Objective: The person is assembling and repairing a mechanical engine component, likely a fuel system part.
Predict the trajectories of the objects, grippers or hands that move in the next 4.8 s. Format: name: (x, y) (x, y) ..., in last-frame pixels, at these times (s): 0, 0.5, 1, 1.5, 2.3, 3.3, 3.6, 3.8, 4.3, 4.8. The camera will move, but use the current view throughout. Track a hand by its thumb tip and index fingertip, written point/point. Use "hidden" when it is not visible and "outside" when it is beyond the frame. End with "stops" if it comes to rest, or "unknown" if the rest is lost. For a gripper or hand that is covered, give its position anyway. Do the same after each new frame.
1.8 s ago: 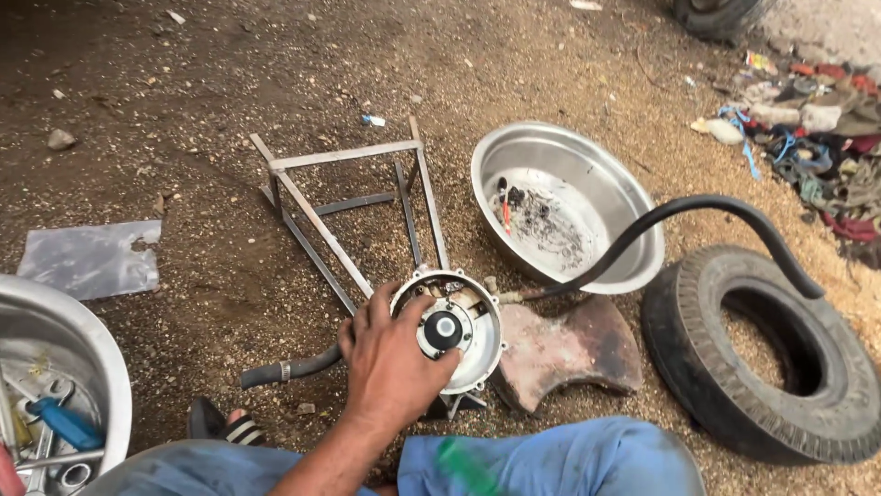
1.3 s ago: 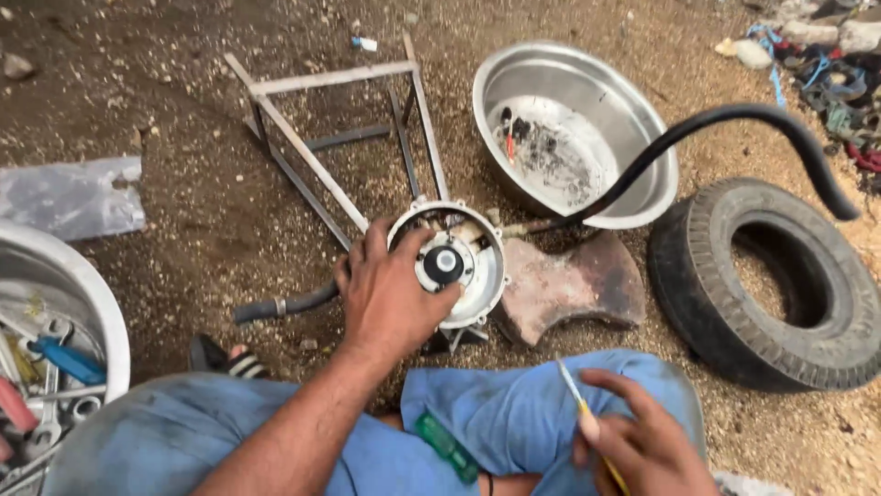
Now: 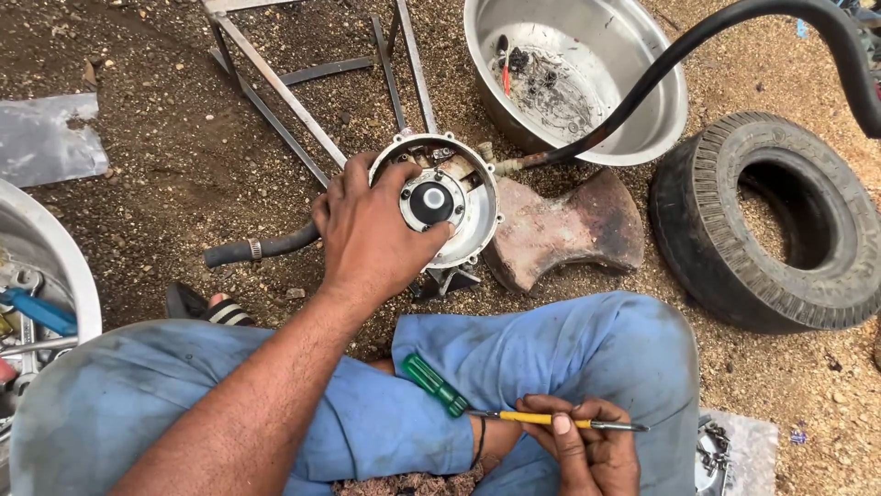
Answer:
green screwdriver handle: (435, 384) (435, 384) (435, 384) (435, 384) hidden (750, 329) (628, 125) (588, 129) (581, 130) (575, 158)
yellow screwdriver shaft: (553, 420) (479, 364) (461, 380) (449, 366) hidden (555, 276) (514, 182) (486, 172) (480, 169) (476, 178)
right hand: (564, 417)/(577, 409) (482, 373)/(490, 368) (464, 387)/(471, 390) (448, 372)/(451, 376) (389, 312)/(391, 299) (690, 360)/(689, 322) (607, 142)/(684, 55) (567, 145)/(630, 69) (560, 143)/(615, 80) (551, 172)/(607, 101)

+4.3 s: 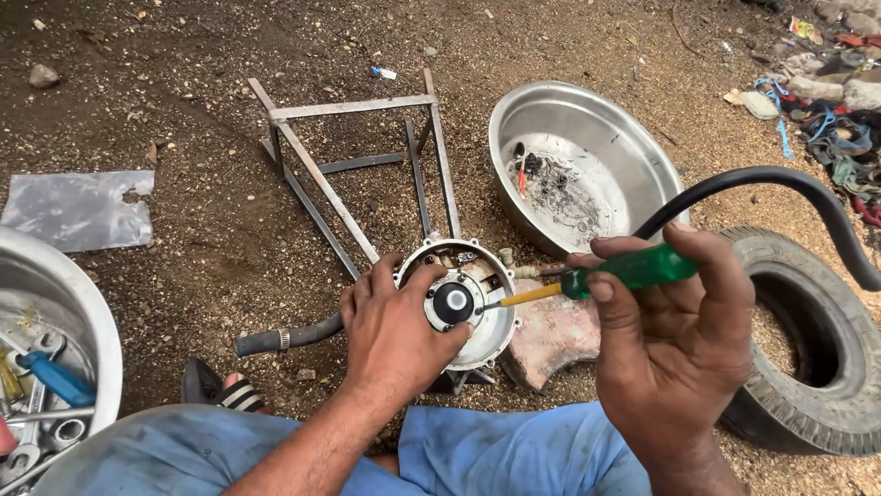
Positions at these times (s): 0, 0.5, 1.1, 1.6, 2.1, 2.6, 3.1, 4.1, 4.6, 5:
green screwdriver handle: (629, 270) (623, 298) (614, 235) (601, 247) (609, 261) (612, 260) (622, 258) (606, 249) (606, 264) (617, 265)
right hand: (606, 279)/(668, 233) (596, 307)/(661, 254) (604, 235)/(634, 175) (587, 252)/(618, 194) (597, 257)/(633, 202) (607, 256)/(648, 201) (613, 254)/(656, 200) (577, 234)/(625, 192) (580, 256)/(614, 187) (585, 253)/(612, 217)

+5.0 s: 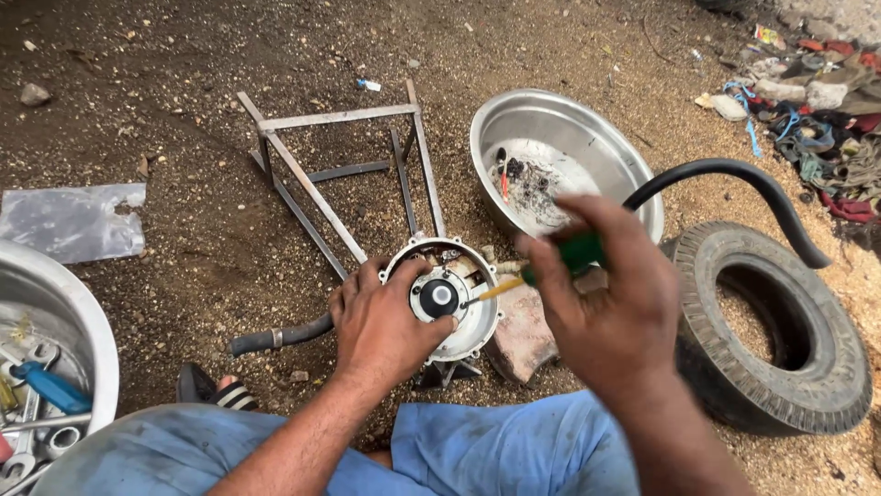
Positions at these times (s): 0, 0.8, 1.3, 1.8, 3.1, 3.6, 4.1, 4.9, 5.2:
green screwdriver handle: (570, 255) hidden hidden (548, 284) (533, 266) (570, 267) (589, 320) (570, 287) (585, 276)
yellow screwdriver shaft: (496, 291) (482, 296) (490, 304) (481, 303) (473, 294) (468, 288) (476, 322) (469, 301) (481, 297)
round metal regulator housing with hoses: (440, 298) (430, 301) (425, 307) stops
left hand: (449, 332)/(422, 265) (438, 329)/(418, 267) (433, 333)/(411, 275) stops
right hand: (543, 246)/(565, 212) (584, 300)/(535, 267) (548, 301)/(570, 294) (548, 290)/(549, 275) (524, 257)/(529, 230) (553, 278)/(564, 250) (578, 331)/(622, 287) (562, 296)/(595, 251) (576, 282)/(609, 235)

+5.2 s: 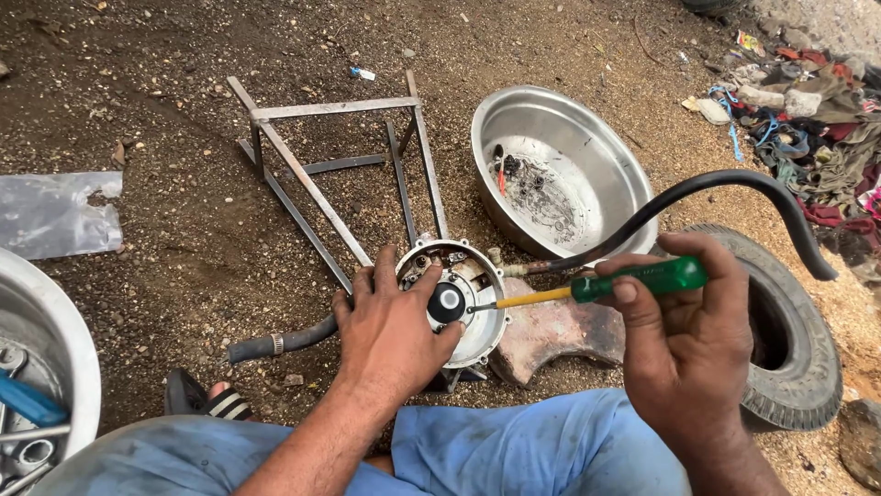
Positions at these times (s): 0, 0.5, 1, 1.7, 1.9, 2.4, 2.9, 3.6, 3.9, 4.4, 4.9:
green screwdriver handle: (639, 280) (609, 259) (580, 242) (594, 246) (596, 249) (608, 262) (609, 257) (604, 271) (608, 260) (610, 265) (573, 257)
yellow screwdriver shaft: (526, 299) (514, 293) (508, 287) (518, 286) (519, 284) (527, 289) (524, 289) (523, 294) (528, 289) (524, 298) (474, 283)
left hand: (455, 332)/(433, 266) (453, 331)/(433, 266) (453, 330)/(432, 265) (455, 332)/(434, 265) (455, 331)/(432, 266) (457, 330)/(434, 265) (457, 329)/(436, 264) (459, 336)/(437, 264) (460, 343)/(437, 267) (465, 352)/(439, 270) (419, 313)/(422, 281)
right hand: (628, 286)/(666, 240) (580, 239)/(638, 212) (560, 249)/(595, 188) (576, 249)/(620, 184) (577, 257)/(623, 186) (590, 270)/(634, 188) (574, 255)/(638, 210) (584, 259)/(640, 222) (592, 280)/(612, 222) (601, 277)/(634, 222) (563, 270)/(598, 209)

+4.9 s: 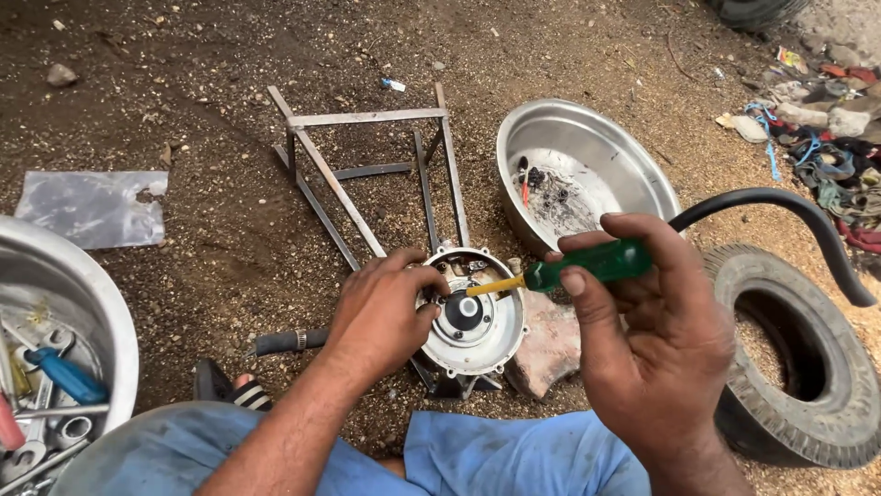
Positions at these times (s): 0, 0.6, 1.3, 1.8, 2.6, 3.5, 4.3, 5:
green screwdriver handle: (588, 266) (561, 233) (542, 248) (540, 237) (536, 239) (550, 231) (551, 246) (559, 248)
yellow screwdriver shaft: (490, 287) (476, 279) (470, 284) (472, 281) (469, 280) (481, 278) stops
right hand: (578, 278)/(615, 219) (532, 251)/(589, 163) (496, 262)/(535, 171) (504, 243)/(553, 163) (495, 240)/(546, 162) (507, 247)/(564, 150) (519, 245)/(561, 181) (520, 228)/(566, 208)

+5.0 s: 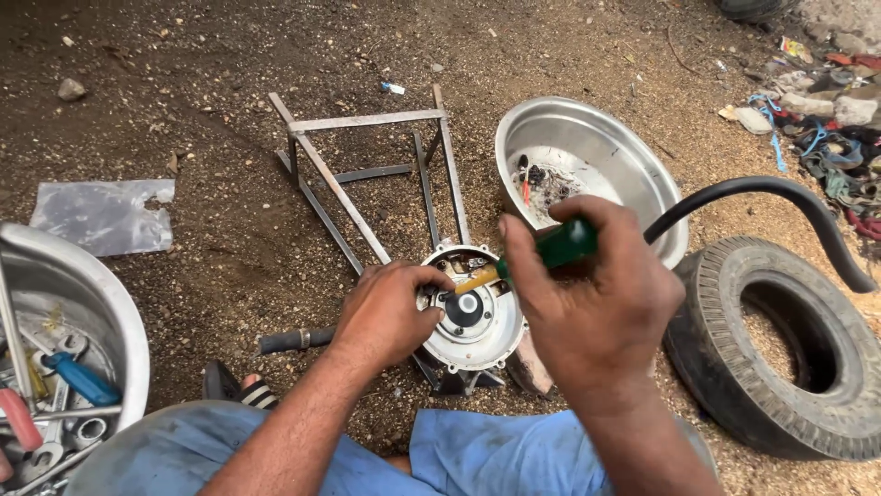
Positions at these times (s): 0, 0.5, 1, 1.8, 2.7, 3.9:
green screwdriver handle: (552, 248) (591, 317) (616, 349) (609, 394) (577, 354) (611, 376)
yellow screwdriver shaft: (474, 282) (501, 318) (519, 335) (530, 362) (504, 341) (513, 361)
round metal regulator housing with hoses: (467, 309) (474, 322) (480, 332) (480, 335) (472, 333) (464, 328)
left hand: (440, 323)/(445, 295) (450, 326)/(418, 248) (458, 337)/(439, 275) (448, 339)/(437, 275) (453, 342)/(424, 284) (460, 368)/(461, 346)
right hand: (513, 230)/(558, 209) (625, 358)/(564, 311) (603, 362)/(580, 326) (597, 422)/(578, 374) (616, 387)/(568, 343) (591, 403)/(590, 375)

